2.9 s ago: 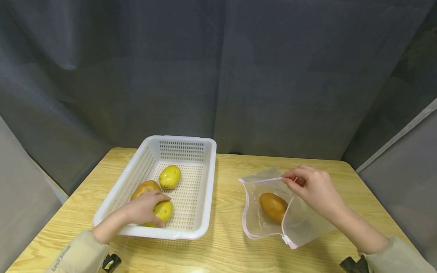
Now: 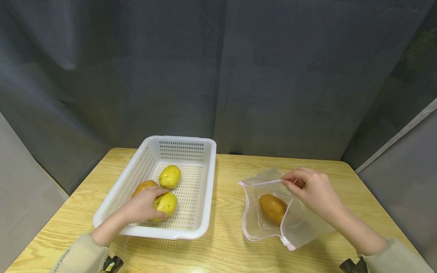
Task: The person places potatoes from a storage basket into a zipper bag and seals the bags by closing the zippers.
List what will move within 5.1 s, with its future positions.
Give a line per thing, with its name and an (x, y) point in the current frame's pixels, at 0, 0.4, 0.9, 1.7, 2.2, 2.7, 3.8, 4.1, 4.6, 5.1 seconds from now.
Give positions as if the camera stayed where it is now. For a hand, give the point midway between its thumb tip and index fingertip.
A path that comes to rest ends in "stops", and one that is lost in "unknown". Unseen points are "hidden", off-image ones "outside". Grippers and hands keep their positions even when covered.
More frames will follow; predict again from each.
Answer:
large yellow potato: (164, 206) (164, 203) (166, 201) (173, 195) (178, 192) (184, 190) (197, 192) (200, 193) (203, 193) (208, 195)
left hand: (176, 201) (176, 199) (178, 197) (184, 191) (189, 189) (195, 187) (208, 190) (212, 191) (215, 191) (218, 192)

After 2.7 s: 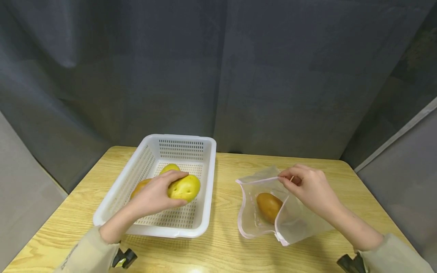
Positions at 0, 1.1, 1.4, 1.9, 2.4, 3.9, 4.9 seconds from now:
large yellow potato: (184, 189) (197, 191) (200, 192) (203, 192) (208, 194) (231, 204) (244, 204)
left hand: (195, 186) (208, 189) (212, 190) (215, 190) (218, 191) (241, 201) (253, 201)
right hand: (284, 179) (283, 179) (282, 179) (282, 179) (280, 179) (278, 179) (274, 180)

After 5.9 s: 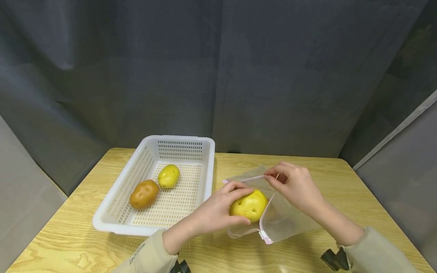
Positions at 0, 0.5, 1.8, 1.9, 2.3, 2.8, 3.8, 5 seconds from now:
large yellow potato: (249, 206) (251, 211) (256, 218) (256, 218) (258, 218) (262, 222) (267, 219) (267, 219)
left hand: (257, 203) (260, 208) (265, 214) (266, 212) (269, 214) (262, 211) (254, 202) (234, 194)
right hand: (270, 177) (274, 175) (271, 177) (270, 178) (269, 179) (271, 178) (275, 176) (280, 175)

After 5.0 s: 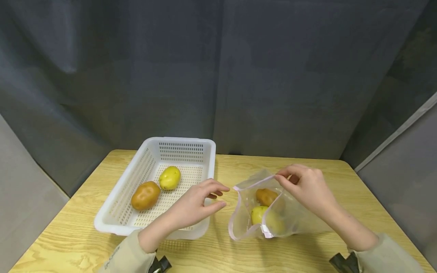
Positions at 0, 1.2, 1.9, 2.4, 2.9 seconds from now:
left hand: (234, 195) (223, 188) (216, 185) (210, 177) (205, 171)

